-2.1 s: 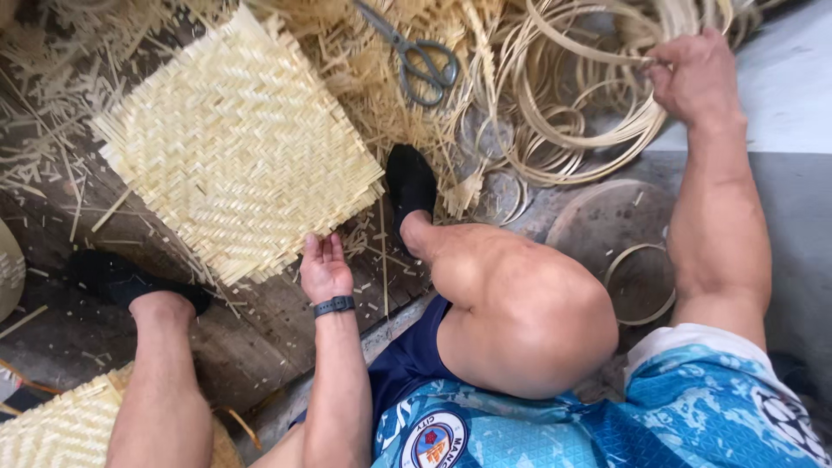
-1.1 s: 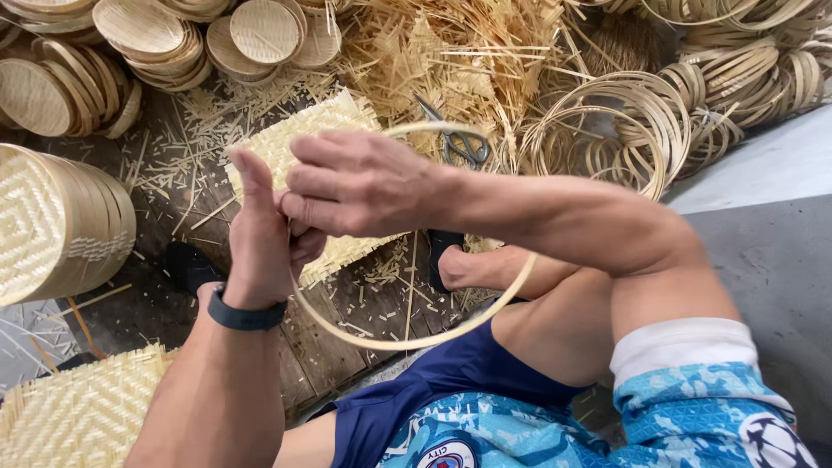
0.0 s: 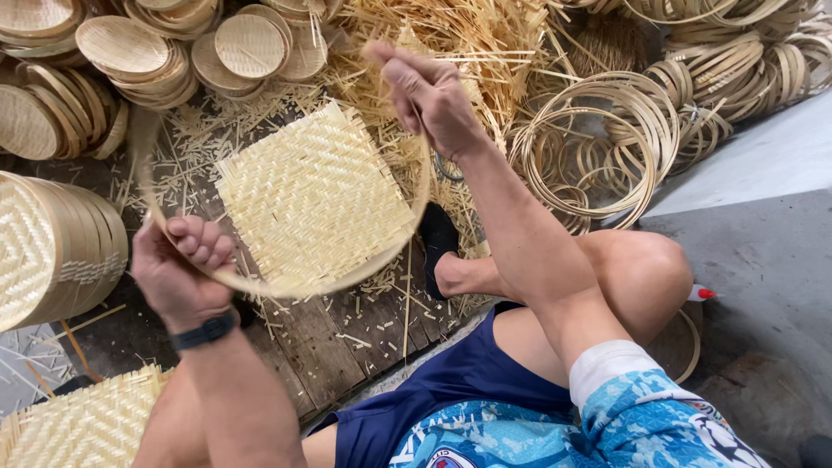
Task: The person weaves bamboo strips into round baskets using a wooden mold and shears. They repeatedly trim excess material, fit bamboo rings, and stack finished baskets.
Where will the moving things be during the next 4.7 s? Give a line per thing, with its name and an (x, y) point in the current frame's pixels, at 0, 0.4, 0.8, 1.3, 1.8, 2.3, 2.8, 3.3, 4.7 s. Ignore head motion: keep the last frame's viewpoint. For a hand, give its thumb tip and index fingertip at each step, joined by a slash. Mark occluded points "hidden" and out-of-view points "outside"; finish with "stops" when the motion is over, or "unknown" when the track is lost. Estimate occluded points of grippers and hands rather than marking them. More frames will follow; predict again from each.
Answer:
thin bamboo ring: (283, 159) (319, 187) (320, 198) (326, 204) (341, 200) (316, 230) (253, 211) hidden hidden
left hand: (151, 214)/(178, 241) (177, 219)/(201, 243) (200, 226)/(225, 224) (212, 231)/(237, 237) (238, 217)/(258, 236) (157, 227)/(184, 253) (83, 252)/(138, 228) (197, 233)/(212, 219) (210, 231)/(223, 221)
right hand: (389, 67)/(365, 62) (376, 94)/(357, 88) (371, 151)/(355, 137) (361, 154)/(349, 151) (349, 124)/(335, 134) (351, 171)/(349, 178) (467, 42)/(472, 53) unknown

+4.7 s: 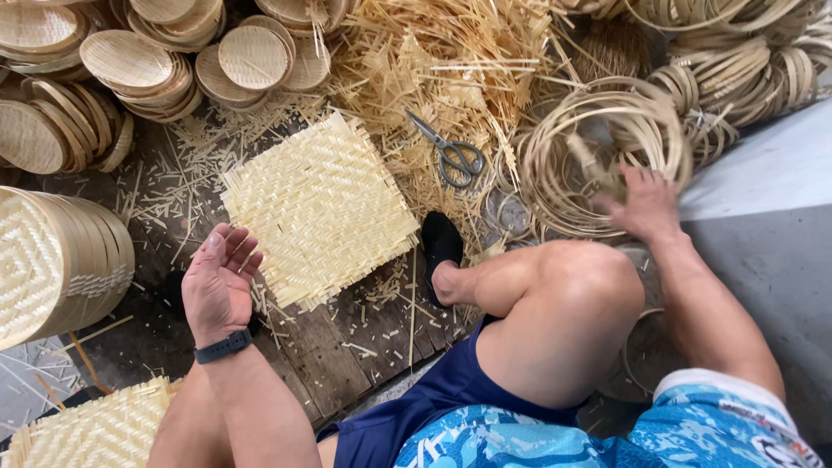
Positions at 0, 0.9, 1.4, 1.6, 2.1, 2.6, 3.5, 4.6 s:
thin bamboo ring: hidden (600, 154) (580, 126) (674, 89) (648, 140) (683, 120) (681, 110) (342, 116)
left hand: (214, 240)/(226, 229) (220, 241)/(230, 232) (242, 237)/(249, 229) (250, 232)/(257, 224) (247, 233)/(255, 224) (248, 232)/(256, 225) (253, 230)/(259, 222) (325, 171)/(331, 143)
right hand: (597, 204)/(616, 173) (643, 207)/(642, 196) (643, 138)/(639, 137) (705, 92)/(697, 91) (702, 118)/(727, 104) (749, 122)/(749, 123) (767, 61)/(744, 77) (351, 140)/(346, 139)

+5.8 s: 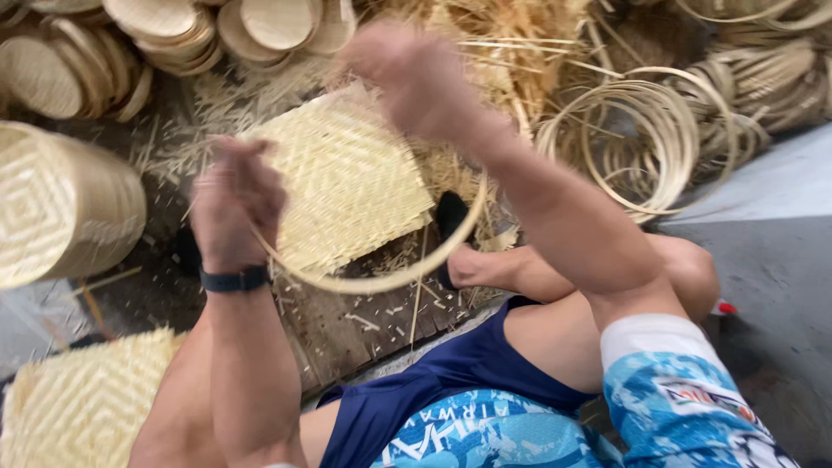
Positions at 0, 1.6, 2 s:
thin bamboo ring: (364, 189) (286, 156) (330, 180)
left hand: (210, 142)/(253, 158) (172, 199)/(196, 192) (259, 206)/(253, 205)
right hand: (342, 90)/(348, 69) (372, 102)/(363, 100) (390, 136)/(395, 133)

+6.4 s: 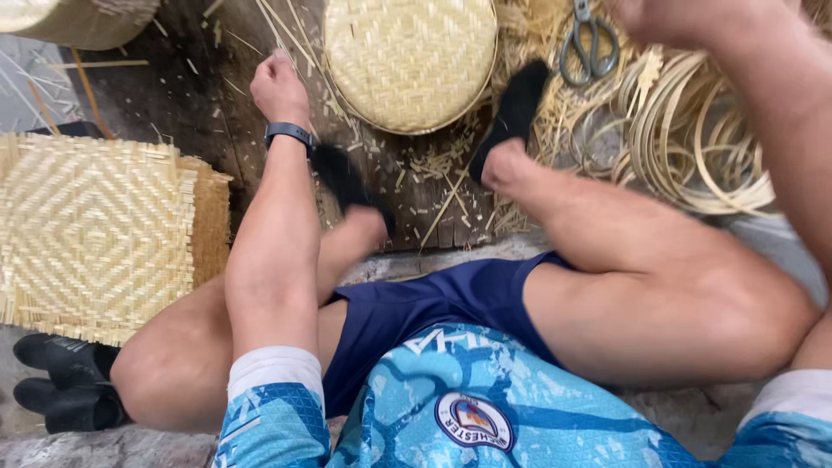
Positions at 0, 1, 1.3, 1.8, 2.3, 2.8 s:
thin bamboo ring: (410, 55) (440, 58) (434, 75) (429, 88) (441, 75) (442, 74)
square woven bamboo mat: (410, 49) (440, 51) (431, 70) (430, 84) (440, 69) (441, 68)
round wooden mold: hidden (441, 49) (433, 66) (430, 80) (445, 69) (445, 69)
dark metal shears: (585, 29) (585, 29) (585, 29) (585, 29) (579, 68) (533, 92)
left hand: (282, 53)/(287, 60) (322, 32)/(342, 29) (409, 68)/(361, 42) (406, 94)/(383, 35) (478, 116)/(476, 48) (468, 119)/(486, 58)

